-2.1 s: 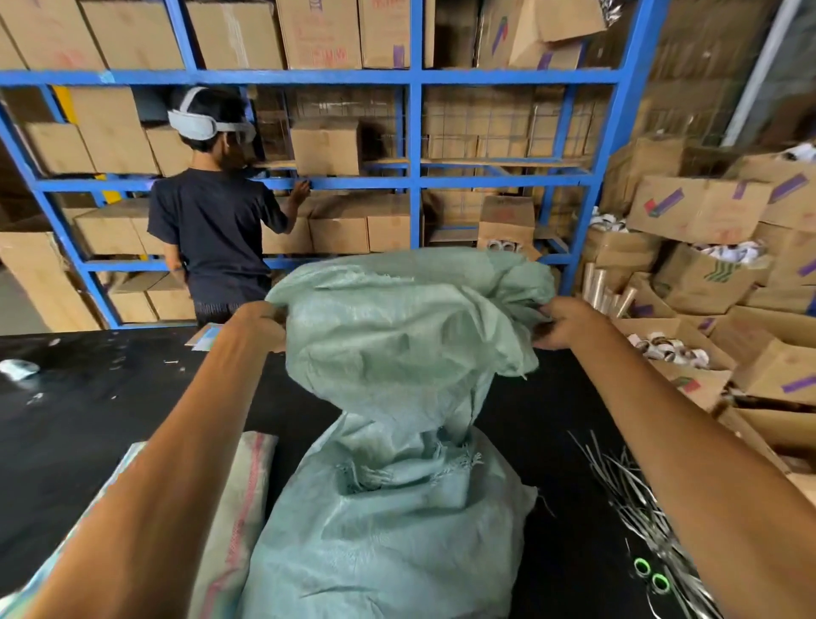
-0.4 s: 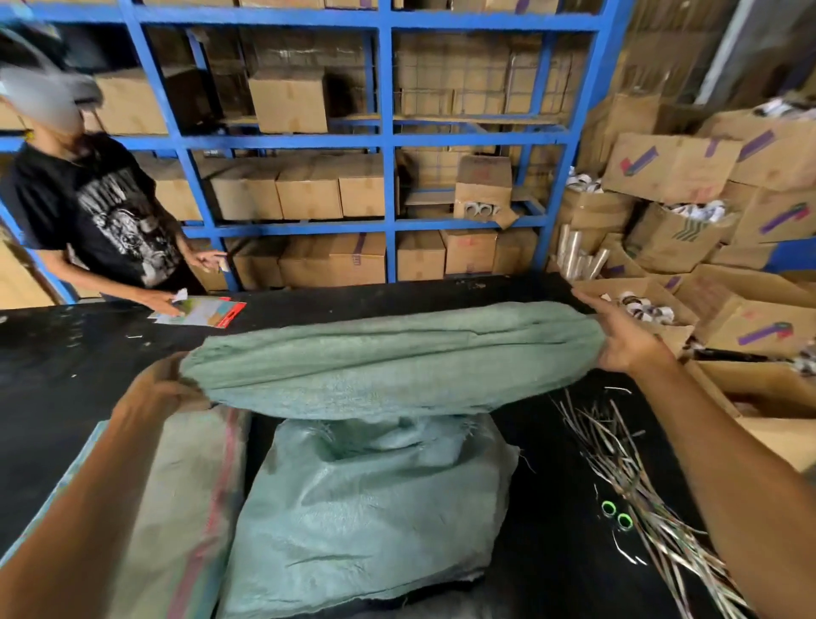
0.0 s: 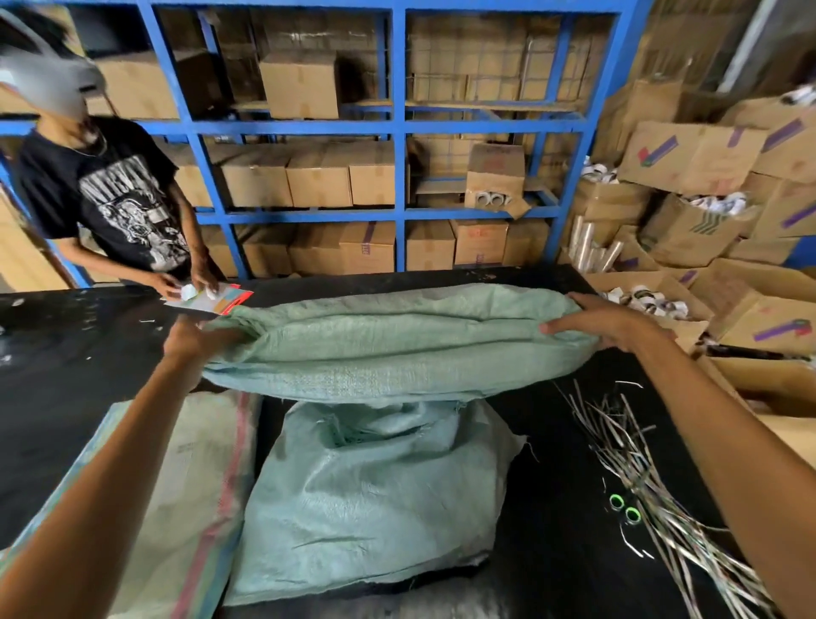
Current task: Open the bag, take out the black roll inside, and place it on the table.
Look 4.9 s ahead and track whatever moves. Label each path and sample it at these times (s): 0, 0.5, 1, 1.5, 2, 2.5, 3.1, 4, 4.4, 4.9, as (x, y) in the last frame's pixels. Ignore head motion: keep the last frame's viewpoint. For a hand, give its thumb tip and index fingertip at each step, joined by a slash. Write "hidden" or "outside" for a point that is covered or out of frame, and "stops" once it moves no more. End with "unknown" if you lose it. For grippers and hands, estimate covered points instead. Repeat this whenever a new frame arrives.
green woven sack: (383, 428) (390, 429) (391, 452) (386, 447) (388, 427) (402, 434) (392, 469) (398, 477) (401, 473) (403, 480)
left hand: (248, 334)/(212, 328) (253, 339)/(269, 337) (226, 345)/(247, 344) (197, 398)/(225, 341) (274, 360)/(221, 335) (278, 354)/(292, 355) (252, 413)/(230, 404) (262, 428)/(244, 411) (291, 416)/(280, 428) (242, 381)/(264, 404)
right hand: (538, 333)/(545, 313) (527, 346)/(524, 342) (557, 309)/(538, 326) (577, 338)/(594, 315) (530, 312)/(538, 309) (532, 334)/(526, 336) (563, 385)/(562, 372) (551, 413)/(550, 393) (537, 409)/(532, 406) (556, 371)/(547, 383)

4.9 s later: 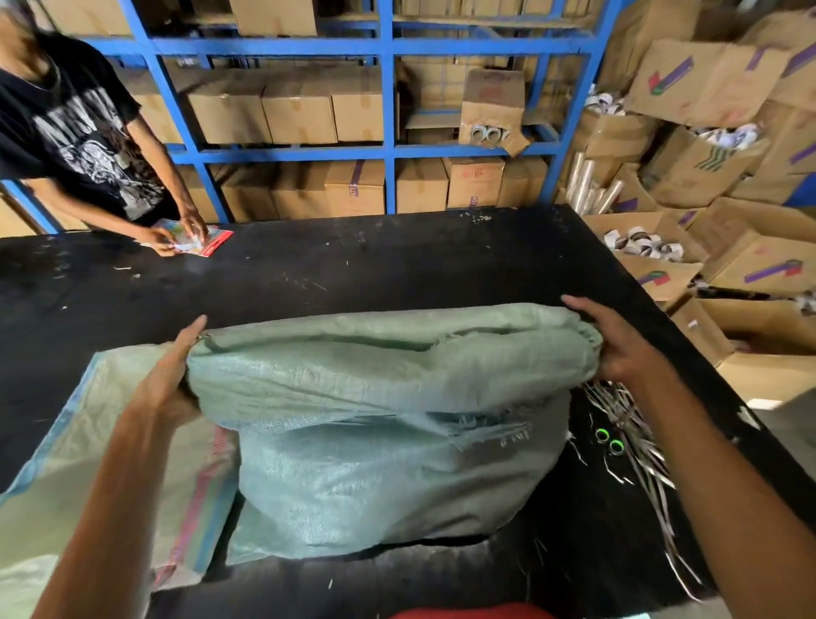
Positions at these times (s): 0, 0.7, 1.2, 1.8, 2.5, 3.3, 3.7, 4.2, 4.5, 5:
green woven sack: (395, 421) (409, 420) (396, 425) (399, 437) (378, 344) (415, 391) (394, 374) (413, 379) (413, 388) (400, 320)
left hand: (222, 325)/(249, 349) (290, 372)/(305, 362) (240, 359)/(259, 365) (273, 379)/(283, 396) (213, 278)/(245, 307) (295, 346)/(301, 365) (264, 331)/(281, 341) (298, 342)/(281, 346) (299, 340)/(306, 362) (266, 289)/(284, 300)
right hand: (554, 311)/(544, 323) (509, 354)/(507, 358) (556, 330)/(536, 335) (530, 370)/(548, 375) (545, 267)/(524, 282) (534, 360)/(550, 366) (533, 325)/(525, 330) (512, 321)/(520, 320) (518, 325)/(536, 330) (513, 241)/(520, 250)

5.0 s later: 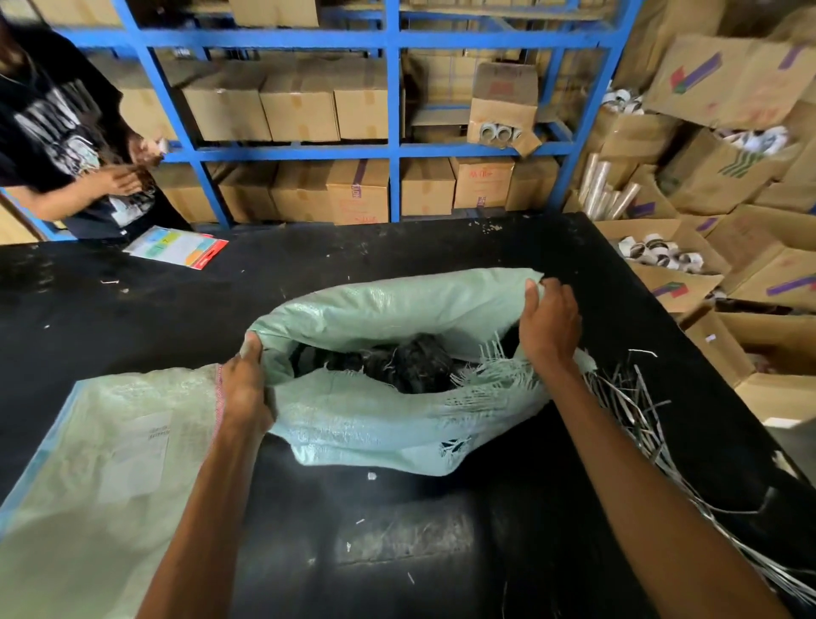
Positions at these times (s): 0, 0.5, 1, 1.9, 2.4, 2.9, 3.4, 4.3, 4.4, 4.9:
black wrapped roll: hidden (367, 353) (367, 353) (360, 356) (304, 446) (256, 609) (262, 497) (262, 477) stops
black wrapped roll: hidden (416, 347) (416, 347) (409, 347) (362, 402) (324, 584) (309, 491) (323, 475) stops
left hand: (255, 333)/(275, 345) (309, 360)/(283, 347) (329, 390)/(325, 317) (367, 390)/(348, 338) (315, 444)/(314, 404) outside/(268, 565) (272, 537)/(269, 470) (355, 358)/(365, 351) (359, 352)/(368, 340) (354, 346)/(355, 338)
right hand: (535, 279)/(541, 288) (499, 340)/(512, 319) (488, 376)/(457, 309) (399, 364)/(429, 343) (375, 408)/(369, 372) outside/(328, 545) (334, 519)/(311, 472) (444, 374)/(427, 366) (427, 372)/(417, 361) (378, 349)/(403, 347)

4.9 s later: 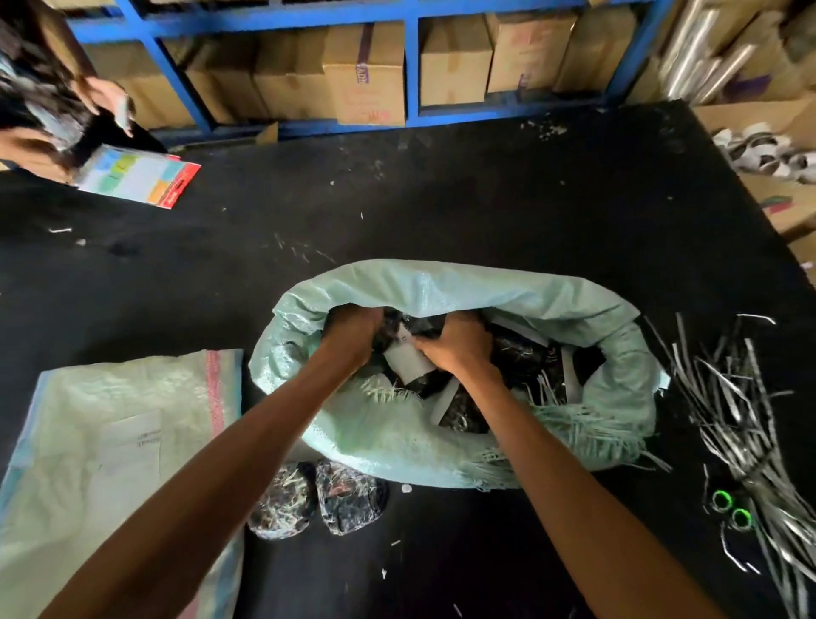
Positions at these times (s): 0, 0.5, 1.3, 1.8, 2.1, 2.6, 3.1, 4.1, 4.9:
black wrapped roll with white label: (376, 334) (374, 387) outside (255, 611) stops
black wrapped roll: (433, 332) (473, 360) outside (344, 581) (354, 573) stops
black wrapped roll with white label: hidden hidden (399, 390) (399, 390) (399, 390) (432, 379) (434, 376) outside outside
black wrapped roll with white label: hidden hidden (479, 413) (479, 413) (479, 413) (468, 414) (478, 415) (483, 563) outside
left hand: (377, 334)/(377, 321) (437, 364)/(404, 355) outside outside/(219, 578) outside/(222, 590) (416, 370)/(442, 347) (413, 379)/(418, 381) outside/(350, 591) outside
right hand: (409, 337)/(442, 329) (452, 354)/(468, 345) outside/(348, 597) outside/(335, 568) (467, 514)/(446, 506) (482, 426)/(459, 413) (498, 444)/(464, 393) outside/(462, 556) outside

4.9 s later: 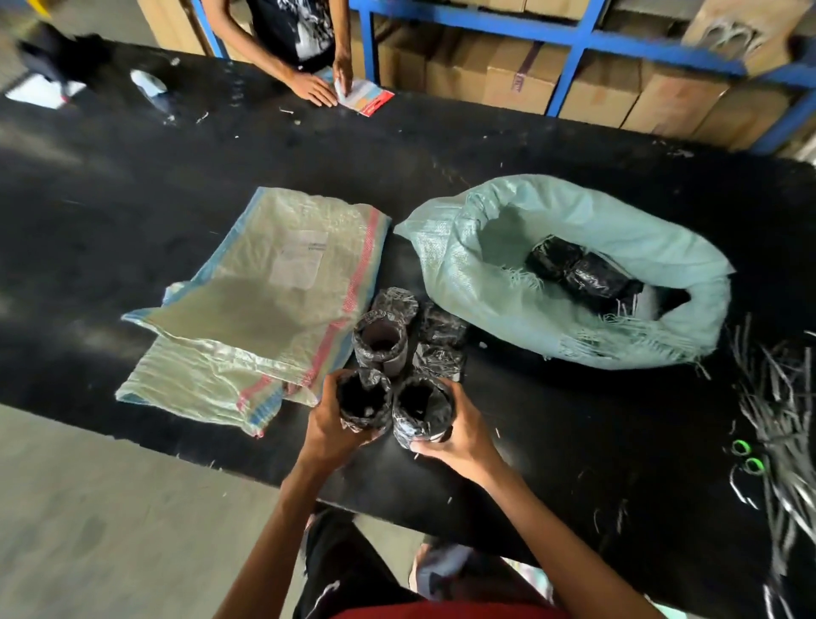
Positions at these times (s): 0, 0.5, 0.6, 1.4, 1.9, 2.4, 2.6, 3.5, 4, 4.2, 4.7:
black wrapped roll: (555, 258) (555, 258) (555, 258) (563, 263) (538, 263) (532, 302) (491, 380) (518, 322) (512, 337) (503, 341) (503, 341)
black wrapped roll with white label: (597, 274) (597, 274) (597, 274) (587, 277) (609, 271) (617, 333) (571, 435) (566, 316) (559, 351) stops
left hand: (386, 436)/(352, 379) (493, 308)/(492, 291) (538, 284)/(538, 275) (529, 221)/(558, 197) (563, 272)/(544, 263) (566, 314)/(539, 277) (517, 406)/(505, 362) (522, 354)/(517, 283) (536, 370)/(532, 323) (577, 276)/(571, 278) (493, 254)/(486, 256)
right hand: (410, 448)/(433, 386) (576, 349)/(567, 327) (606, 320)/(597, 298) (582, 286)/(599, 266) (591, 259)/(598, 265) (634, 323)/(599, 329) (584, 442)/(560, 420) (550, 329)/(584, 303) (562, 378)/(583, 339) (638, 304)/(636, 288) (576, 290)/(621, 265)

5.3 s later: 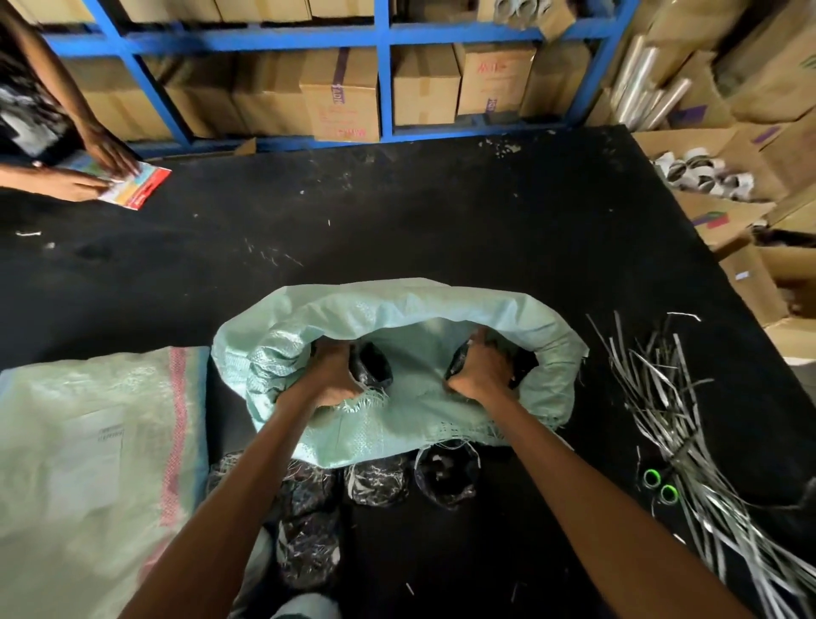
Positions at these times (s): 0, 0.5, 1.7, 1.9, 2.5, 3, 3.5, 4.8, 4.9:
black wrapped roll with white label: (362, 368) (369, 385) (392, 510) outside (386, 550) (379, 559) stops
black wrapped roll with white label: (469, 364) (470, 377) (484, 438) (481, 565) (448, 544) (452, 556) stops
black wrapped roll with white label: hidden hidden hidden hidden hidden hidden hidden (389, 366) (394, 385)
black wrapped roll with white label: hidden hidden hidden hidden hidden hidden hidden (464, 350) (480, 362)
left hand: (351, 393)/(354, 359) (378, 379)/(371, 365) (389, 494)/(402, 492) outside/(403, 606) (407, 615)/(367, 543) (367, 430)/(376, 419) (313, 348)/(311, 328) (391, 321)/(405, 339) (389, 325)/(416, 337)
right hand: (444, 389)/(479, 334) (451, 374)/(456, 357) (484, 454)/(461, 449) (470, 607)/(456, 567) (437, 613)/(461, 526) (486, 392)/(473, 380) (499, 364)/(491, 360) (468, 323)/(446, 323) (485, 326)/(452, 332)

